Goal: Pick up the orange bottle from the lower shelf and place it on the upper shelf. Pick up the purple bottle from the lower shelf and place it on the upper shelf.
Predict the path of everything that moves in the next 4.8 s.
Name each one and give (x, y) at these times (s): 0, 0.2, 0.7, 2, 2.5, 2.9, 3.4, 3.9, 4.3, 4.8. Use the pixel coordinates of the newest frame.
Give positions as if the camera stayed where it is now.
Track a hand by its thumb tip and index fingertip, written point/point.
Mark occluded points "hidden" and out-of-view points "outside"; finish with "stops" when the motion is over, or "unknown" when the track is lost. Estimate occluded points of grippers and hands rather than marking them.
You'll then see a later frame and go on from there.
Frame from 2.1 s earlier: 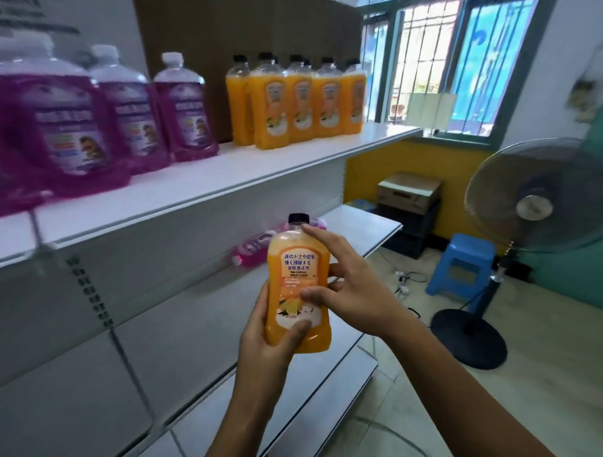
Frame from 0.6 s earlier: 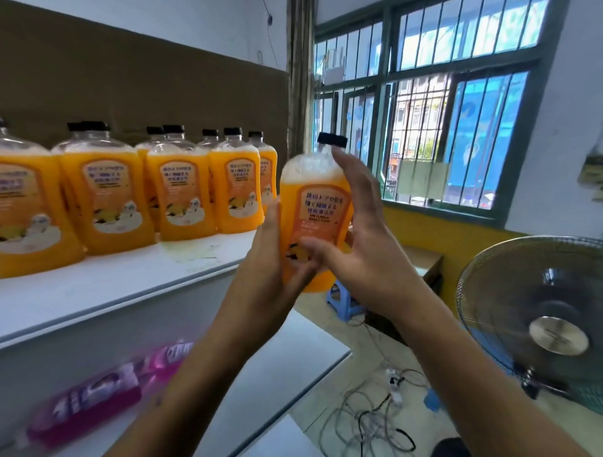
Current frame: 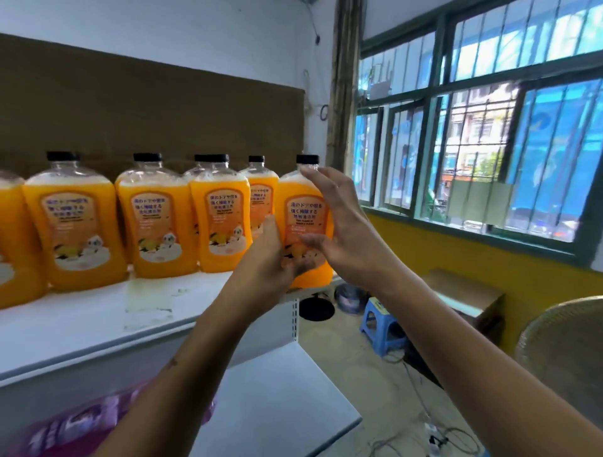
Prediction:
orange bottle with black cap: (306, 226) (301, 225) (283, 214) (274, 215) stops
purple bottle with white cap: (164, 403) (164, 403) (164, 403) (164, 403) (164, 403) (164, 403) (177, 393) (160, 420) (173, 447) outside
left hand: (318, 255)/(298, 215) (314, 254)/(296, 211) (271, 260)/(263, 221) (291, 328)/(301, 308) outside outside outside/(152, 444) (195, 443)/(146, 425) outside/(153, 434) outside
right hand: (307, 234)/(303, 169) (307, 232)/(299, 172) (294, 224)/(285, 170) (346, 285)/(344, 253) (279, 428)/(267, 405) (201, 455)/(184, 429) (181, 415)/(152, 384) (171, 432)/(156, 388) (187, 424)/(169, 378) outside

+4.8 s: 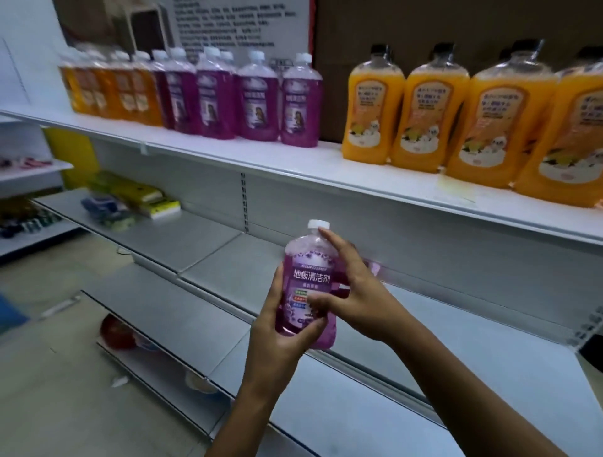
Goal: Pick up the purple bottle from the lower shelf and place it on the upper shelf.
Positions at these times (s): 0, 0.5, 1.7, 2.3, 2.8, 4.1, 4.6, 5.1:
purple bottle with white cap: (311, 287) (207, 196) (251, 104) (251, 103) (245, 136) stops
purple bottle with white cap: (347, 270) (347, 270) (347, 270) (347, 270) (347, 270) (355, 272) (346, 284) (302, 304)
left hand: (325, 320)/(284, 264) (216, 226)/(176, 171) (239, 136)/(234, 134) (233, 130)/(231, 137) (194, 172)/(198, 148) (345, 263)/(342, 250) (329, 292)/(335, 260) (292, 308)/(299, 281)
right hand: (305, 294)/(320, 229) (201, 203)/(210, 135) (244, 115)/(244, 55) (249, 116)/(243, 57) (230, 157)/(228, 130) (360, 281)/(362, 266) (353, 301)/(352, 276) (298, 317)/(308, 288)

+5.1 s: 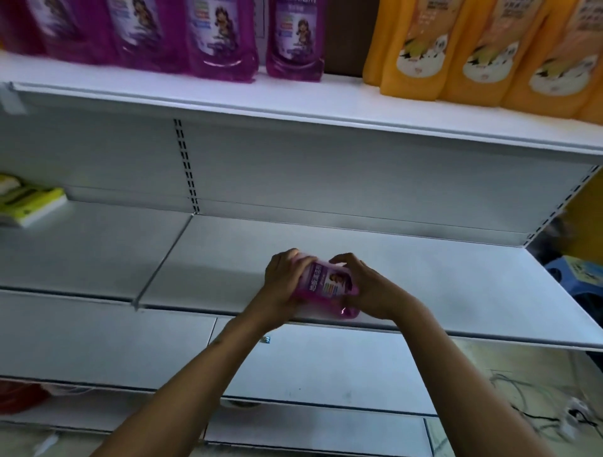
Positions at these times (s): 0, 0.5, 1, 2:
purple bottle with white cap: (323, 285) (347, 254) (411, 238) (335, 15)
left hand: (325, 296)/(318, 262) (345, 256)/(341, 206) (412, 290)/(402, 227) (324, 80)/(325, 29)
right hand: (335, 303)/(332, 266) (333, 269)/(345, 255) (397, 264)/(468, 193) (332, 42)/outside

